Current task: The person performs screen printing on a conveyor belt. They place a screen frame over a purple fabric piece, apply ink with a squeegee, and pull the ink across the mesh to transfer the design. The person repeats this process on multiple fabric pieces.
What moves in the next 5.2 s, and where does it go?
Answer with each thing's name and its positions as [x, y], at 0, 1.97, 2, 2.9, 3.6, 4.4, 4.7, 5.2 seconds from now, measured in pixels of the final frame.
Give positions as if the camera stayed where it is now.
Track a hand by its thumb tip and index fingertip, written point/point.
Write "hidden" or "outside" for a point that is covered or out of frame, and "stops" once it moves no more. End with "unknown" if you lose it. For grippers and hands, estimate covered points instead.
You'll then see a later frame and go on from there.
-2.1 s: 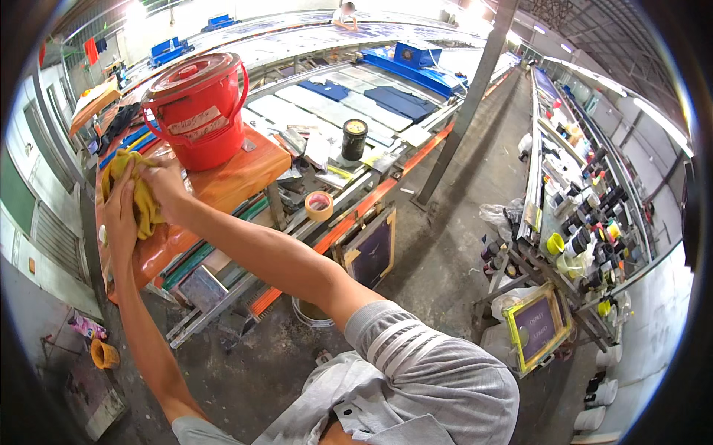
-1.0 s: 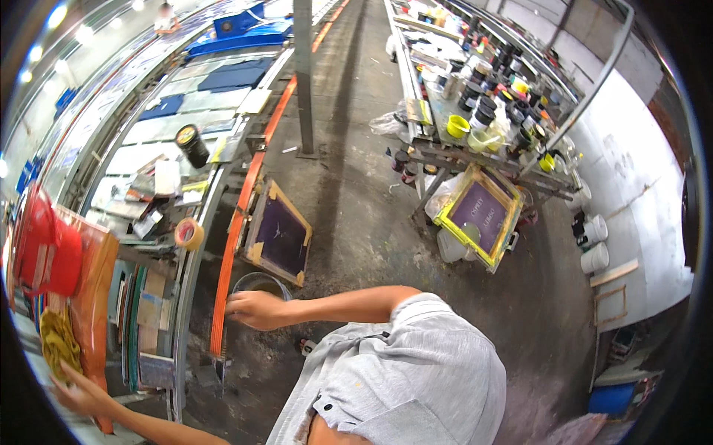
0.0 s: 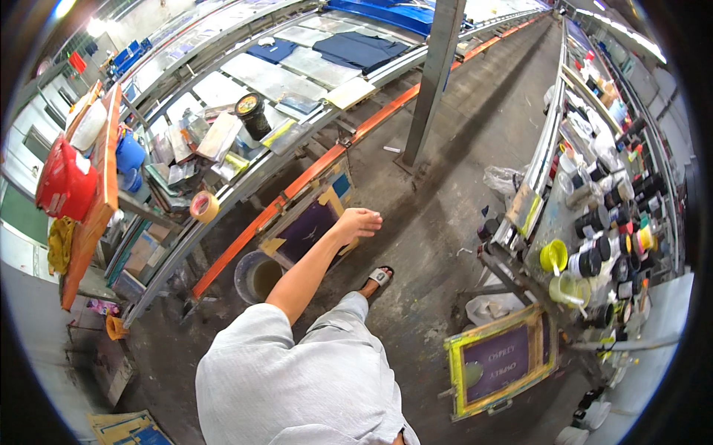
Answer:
gray squeegee with yellow ink stains: hidden [464, 359] [464, 363] [465, 371] stops
left hand: [377, 215]/[378, 217] [462, 358]/[458, 358] [462, 363]/[457, 362] [467, 370]/[462, 371] stops
right hand: [381, 385]/[378, 387] [367, 414]/[365, 411] [361, 413]/[358, 410] [373, 419]/[371, 416] [378, 418]/[377, 415] stops

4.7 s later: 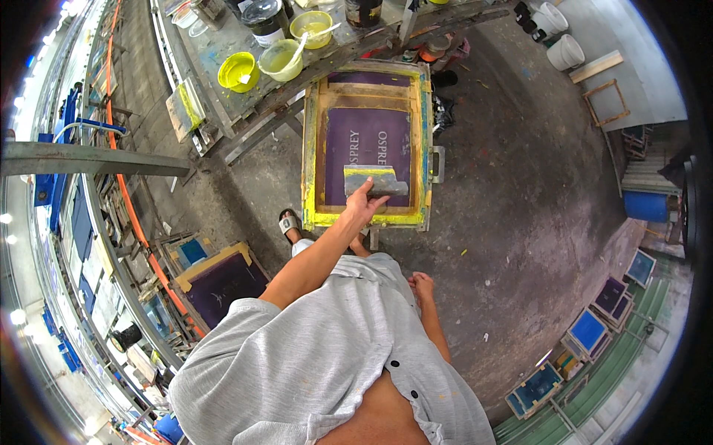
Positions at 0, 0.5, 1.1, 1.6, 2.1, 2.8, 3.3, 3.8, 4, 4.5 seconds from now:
gray squeegee with yellow ink stains: [373, 181] [372, 181] [371, 182] [371, 181] [372, 181] [386, 184] [388, 213] [383, 215] [382, 214] [379, 212]
left hand: [369, 177]/[374, 181] [369, 178]/[373, 183] [368, 179]/[373, 182] [368, 178]/[372, 181] [368, 176]/[373, 180] [378, 143]/[400, 168] [387, 161]/[407, 192] [383, 162]/[401, 190] stops
right hand: [413, 274]/[411, 271] [413, 274]/[410, 272] [412, 274]/[410, 272] [413, 273]/[411, 271] [412, 272]/[410, 270] [427, 243]/[423, 242] [408, 221]/[396, 235] [390, 225]/[388, 234] [386, 226]/[387, 229] [375, 229]/[389, 217]

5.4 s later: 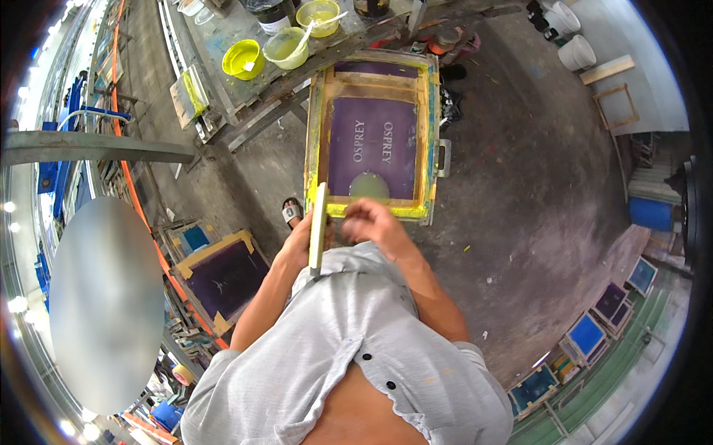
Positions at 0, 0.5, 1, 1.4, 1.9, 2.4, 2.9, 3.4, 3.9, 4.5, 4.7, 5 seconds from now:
yellow-edged screen frame with purple OSPREY mesh: [372, 137] [372, 137] [351, 201] [291, 345] [338, 417] [306, 435] [242, 420] [224, 433] [203, 434] [189, 438] [182, 438] [166, 430]
gray squeegee with yellow ink stains: [317, 230] [277, 271] [292, 358] [358, 421] [396, 411] [350, 429] [273, 442] outside outside outside outside outside
left hand: [310, 202]/[330, 217] [260, 282]/[275, 266] [279, 374]/[278, 344] [354, 434]/[343, 421] [402, 422]/[391, 415] [358, 438]/[352, 432] outside/[273, 443] outside outside outside outside outside
right hand: [348, 221]/[347, 214] [432, 155]/[429, 146] [424, 210]/[422, 197] [325, 333]/[312, 322] [302, 403]/[299, 401] [274, 430]/[272, 428] [213, 411]/[215, 407] [201, 425]/[201, 422] [185, 428]/[185, 425] [172, 432]/[172, 429] [166, 432]/[166, 429] [154, 424]/[155, 422]

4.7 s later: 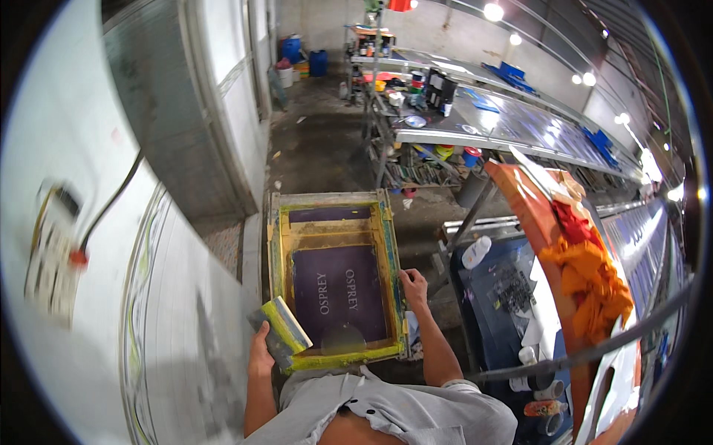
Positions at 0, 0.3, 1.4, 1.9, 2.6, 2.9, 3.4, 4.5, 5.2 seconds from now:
yellow-edged screen frame with purple OSPREY mesh: [335, 278] [363, 203] [513, 201] [548, 206] [585, 249] [598, 248] [602, 248] [599, 251] [591, 254]
gray squeegee with yellow ink stains: [280, 330] [304, 231] [482, 168] [522, 181] [585, 203] [603, 211] [606, 219] [607, 210] [603, 205]
left hand: [264, 322]/[274, 318] [295, 219]/[301, 223] [486, 160]/[485, 167] [524, 174]/[524, 180] [588, 201]/[586, 207] [607, 210]/[604, 216] [610, 219]/[608, 224] [605, 204]/[606, 210] [602, 200]/[603, 206]
right hand: [402, 270]/[405, 273] [417, 209]/[418, 216] [532, 226]/[529, 232] [567, 225]/[564, 231] [598, 256]/[593, 257] [606, 251]/[601, 252] [605, 247]/[602, 247] [604, 246]/[601, 246] [597, 239]/[594, 240]

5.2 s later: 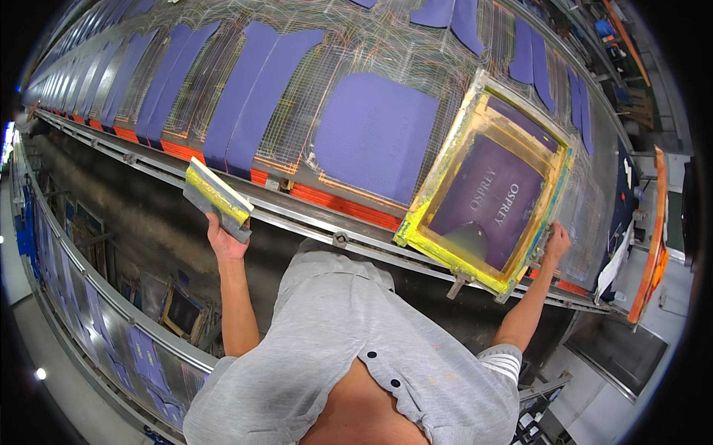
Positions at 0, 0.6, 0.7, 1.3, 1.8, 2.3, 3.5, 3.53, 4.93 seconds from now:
yellow-edged screen frame with purple OSPREY mesh: [492, 187] [386, 132] [381, 134] [372, 134] [374, 136] [373, 137] [370, 135] [370, 136] [378, 133]
gray squeegee with yellow ink stains: [218, 198] [278, 142] [298, 144] [353, 192] [364, 179] [368, 178] [312, 188] [312, 189] [387, 123]
left hand: [204, 214]/[218, 195] [286, 172]/[278, 147] [304, 171]/[300, 150] [333, 192]/[346, 186] [353, 166]/[358, 155] [347, 172]/[360, 168] [316, 202]/[312, 194] [317, 201]/[313, 194] [369, 124]/[380, 119]
right hand: [557, 221]/[551, 224] [467, 151]/[462, 157] [460, 150]/[455, 157] [451, 144]/[449, 151] [450, 147]/[450, 153] [452, 156]/[450, 157] [449, 148]/[449, 150] [449, 148]/[449, 151] [432, 131]/[440, 126]

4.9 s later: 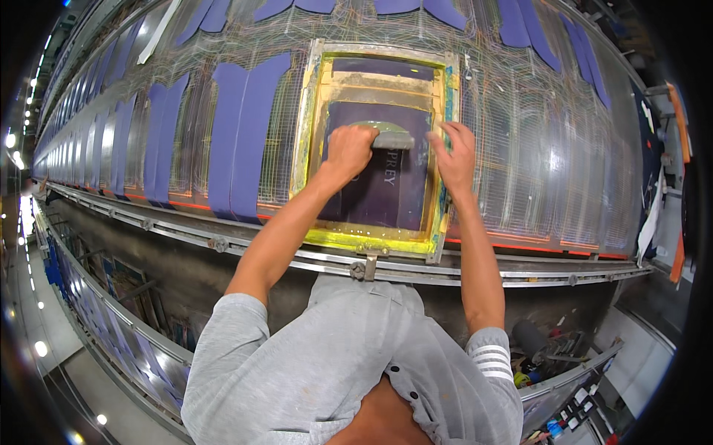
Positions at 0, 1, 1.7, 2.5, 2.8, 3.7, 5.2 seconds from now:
gray squeegee with yellow ink stains: [381, 138] [370, 207] [374, 183] [375, 210] [371, 208] [386, 115] [317, 219]
left hand: [362, 144]/[372, 136] [348, 205]/[360, 198] [351, 188]/[363, 178] [354, 213]/[366, 202] [351, 216]/[366, 203] [368, 119]/[377, 114] [324, 236]/[321, 222]
right hand: [429, 137]/[437, 128] [392, 211]/[389, 203] [395, 191]/[392, 181] [461, 165]/[470, 154] [466, 162]/[467, 154] [466, 166]/[467, 159] [476, 176]/[484, 168]

